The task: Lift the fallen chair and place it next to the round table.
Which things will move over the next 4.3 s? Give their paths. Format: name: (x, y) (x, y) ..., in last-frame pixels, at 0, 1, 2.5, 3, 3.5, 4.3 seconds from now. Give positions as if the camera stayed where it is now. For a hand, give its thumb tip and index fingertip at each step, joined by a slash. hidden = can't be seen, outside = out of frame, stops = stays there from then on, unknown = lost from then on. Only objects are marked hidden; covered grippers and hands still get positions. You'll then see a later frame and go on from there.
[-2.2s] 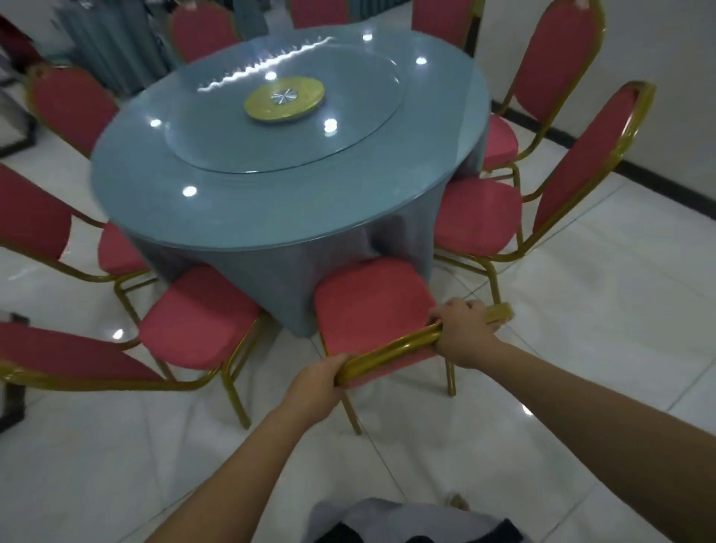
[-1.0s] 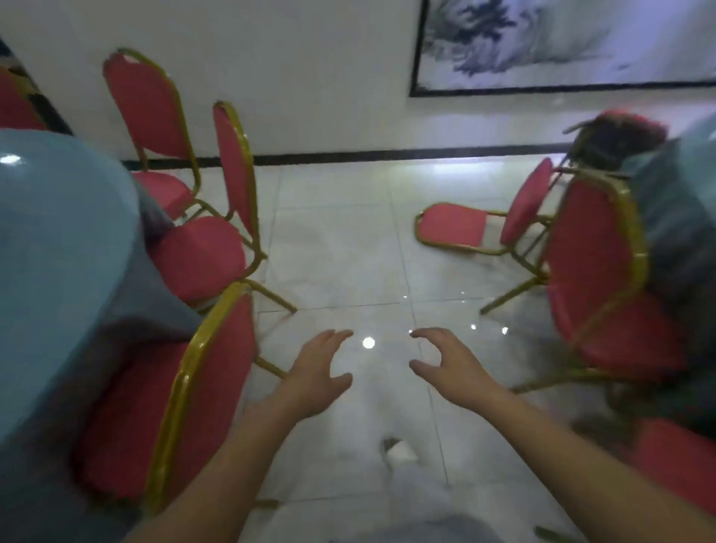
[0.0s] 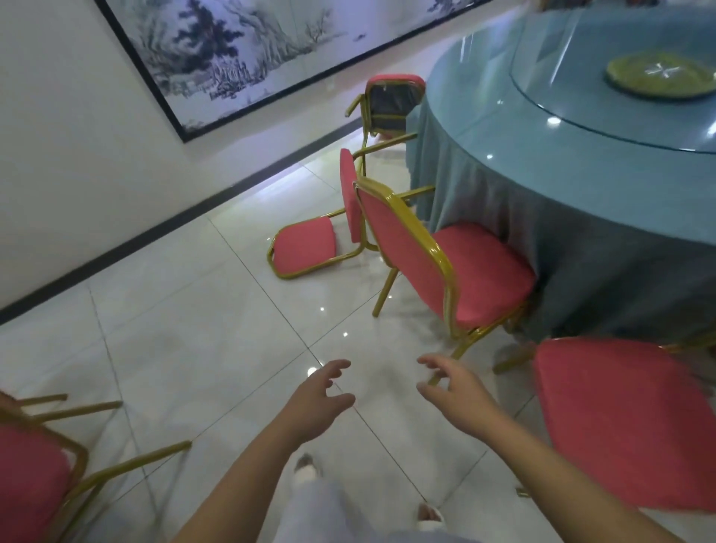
red banquet chair with gold frame: (341, 230) (341, 230) (341, 230) (328, 240) (281, 188) (412, 224)
left hand: (351, 394)/(352, 361) (212, 186)/(219, 175) (267, 211)/(278, 205) (291, 229)/(292, 231) (245, 178)/(245, 180) (229, 88)/(240, 91)
right hand: (416, 383)/(416, 360) (251, 186)/(264, 176) (264, 242)/(283, 240) (299, 263)/(302, 274) (244, 216)/(250, 230) (234, 111)/(248, 118)

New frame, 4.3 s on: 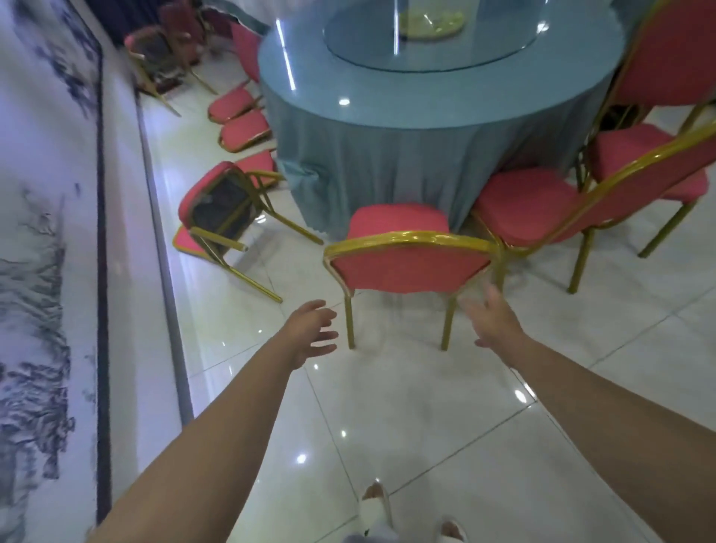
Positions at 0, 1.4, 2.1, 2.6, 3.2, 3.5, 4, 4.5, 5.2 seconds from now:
red banquet chair with gold frame: (224, 213) (224, 213) (224, 213) (224, 213) (222, 215) (215, 204) (197, 173) (233, 202) (199, 165)
left hand: (334, 314)/(329, 303) (148, 258)/(145, 261) (124, 200)/(125, 203) (165, 200)/(167, 215) (195, 209)/(196, 222) (185, 198)/(188, 211) (165, 173)/(155, 188) (195, 192)/(191, 214) (165, 165)/(161, 175)
right hand: (459, 292)/(471, 276) (231, 214)/(245, 209) (197, 151)/(211, 149) (208, 161)/(221, 158) (226, 183)/(243, 185) (220, 170)/(238, 174) (208, 140)/(230, 148) (245, 171)/(261, 173) (216, 141)/(232, 143)

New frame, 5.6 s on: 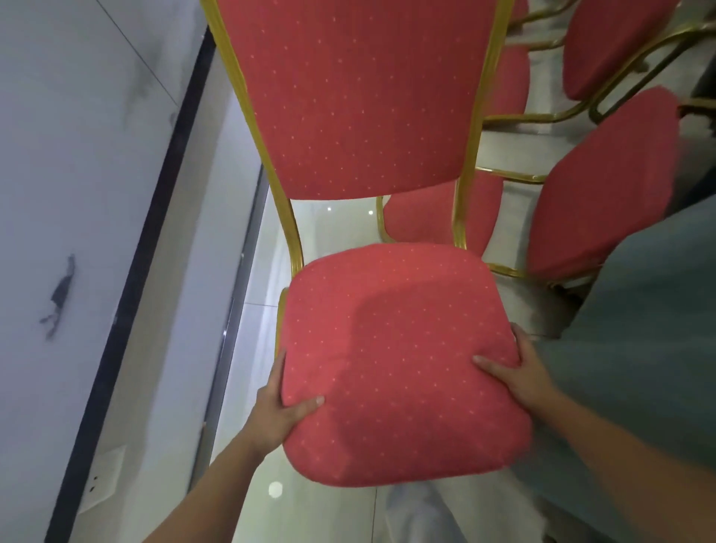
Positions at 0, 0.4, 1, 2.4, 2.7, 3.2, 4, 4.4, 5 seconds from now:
red banquet chair with gold frame: (392, 274) (403, 349) (381, 452) (667, 402) stops
red banquet chair with gold frame: (548, 207) (548, 207) (548, 207) (548, 207) (548, 207) (548, 207) (548, 207) (548, 207) (470, 234)
left hand: (329, 397)/(297, 341) (263, 320)/(171, 286) (158, 222)/(148, 254) (236, 66)/(256, 54) outside outside outside (451, 74)/(461, 90) (442, 172)/(442, 169)
right hand: (472, 359)/(496, 323) (445, 342)/(488, 281) (457, 434)/(513, 369) (410, 125)/(464, 120) (458, 40)/(488, 74) (451, 24)/(478, 84) (437, 54)/(428, 103) (409, 136)/(397, 166) (412, 230)/(398, 249)

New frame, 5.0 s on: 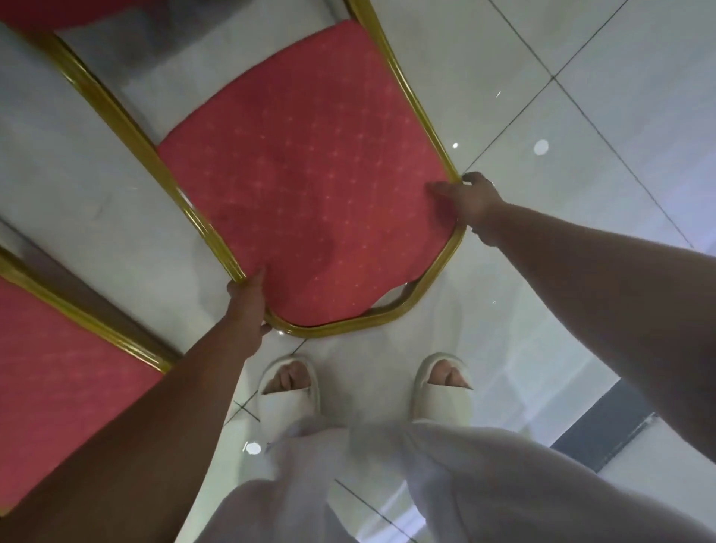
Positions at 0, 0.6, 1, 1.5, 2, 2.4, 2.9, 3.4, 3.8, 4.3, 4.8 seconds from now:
red banquet chair with gold frame: (285, 134) (349, 90) hidden hidden outside stops
red banquet chair with gold frame: (56, 392) (56, 392) (56, 392) (56, 392) (56, 392) (56, 392) (56, 392) (56, 392) (56, 392) outside outside
left hand: (265, 266)/(251, 277) outside unknown
right hand: (426, 186)/(456, 184) outside unknown

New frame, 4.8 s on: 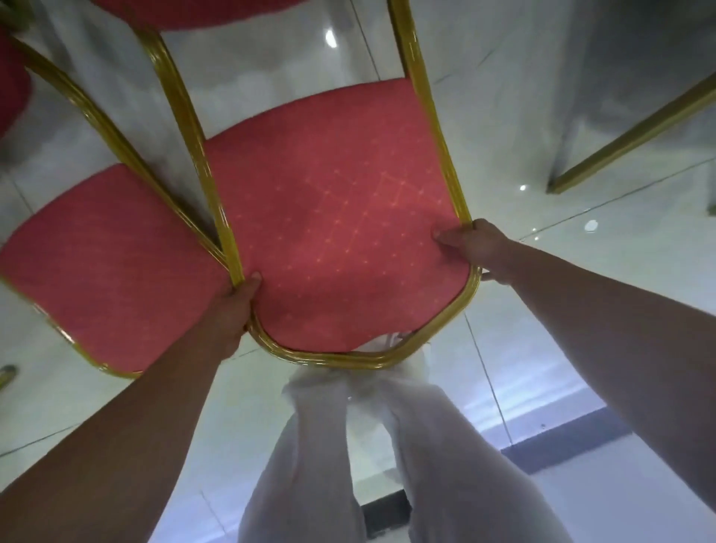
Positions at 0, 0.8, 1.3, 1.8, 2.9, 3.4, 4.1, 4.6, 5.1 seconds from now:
red banquet chair with gold frame: (324, 162) hidden hidden hidden outside outside outside hidden hidden

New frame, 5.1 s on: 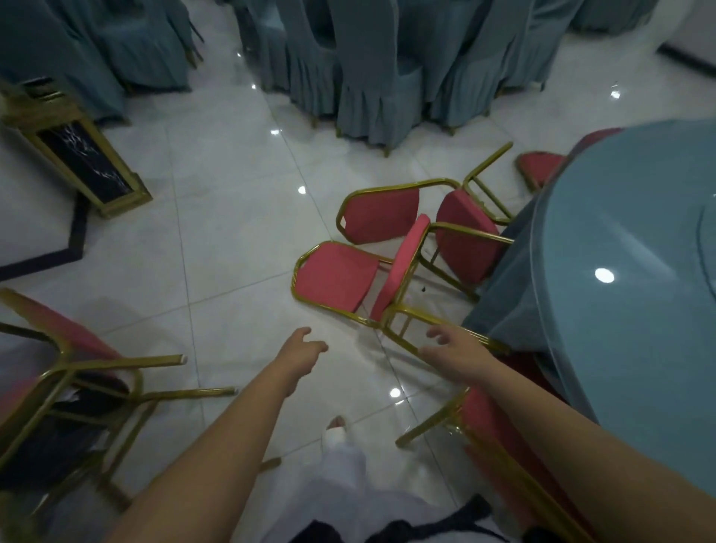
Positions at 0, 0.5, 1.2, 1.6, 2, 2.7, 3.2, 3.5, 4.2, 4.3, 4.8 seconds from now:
red banquet chair with gold frame: (442, 224) (442, 224) (442, 224) (442, 224) (442, 224) (442, 224) (442, 224) (441, 220) (452, 207) (452, 190) (454, 149)
left hand: (325, 345)/(313, 330) (281, 246)/(277, 241) (239, 135)/(241, 132) (253, 93)/(261, 94) (314, 81)/(326, 84) (365, 97)/(376, 108) (358, 152)/(366, 165) (351, 190)/(352, 203) (366, 164)/(361, 175) (371, 144)/(363, 157) (424, 54)/(422, 64)
right hand: (418, 347)/(426, 332) (365, 253)/(373, 251) (309, 149)/(320, 155) (297, 127)/(300, 134) (320, 142)/(322, 148) (334, 135)/(331, 145) (324, 146)/(321, 153) (312, 174)/(308, 179) (313, 163)/(310, 170) (323, 146)/(321, 158) (378, 78)/(394, 83)

